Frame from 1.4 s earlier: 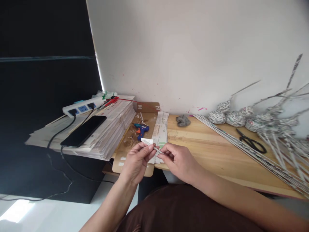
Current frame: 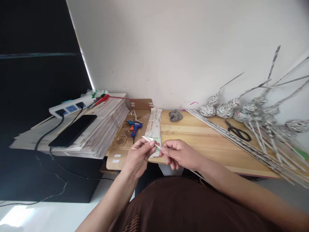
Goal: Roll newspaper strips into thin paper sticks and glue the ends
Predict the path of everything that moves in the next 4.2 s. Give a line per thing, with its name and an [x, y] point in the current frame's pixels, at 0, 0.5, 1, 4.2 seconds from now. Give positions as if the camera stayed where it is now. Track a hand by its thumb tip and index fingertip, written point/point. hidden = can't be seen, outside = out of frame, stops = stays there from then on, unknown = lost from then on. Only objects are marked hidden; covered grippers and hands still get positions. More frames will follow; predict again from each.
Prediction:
rolled newspaper stick: [161, 149] [160, 148] [159, 148] [172, 143]
left hand: [155, 142]/[151, 143] [155, 143]/[151, 142] [154, 144]/[151, 142] [201, 191]/[207, 191]
right hand: [160, 149]/[162, 156] [162, 150]/[164, 158] [161, 152]/[163, 157] [173, 145]/[173, 150]

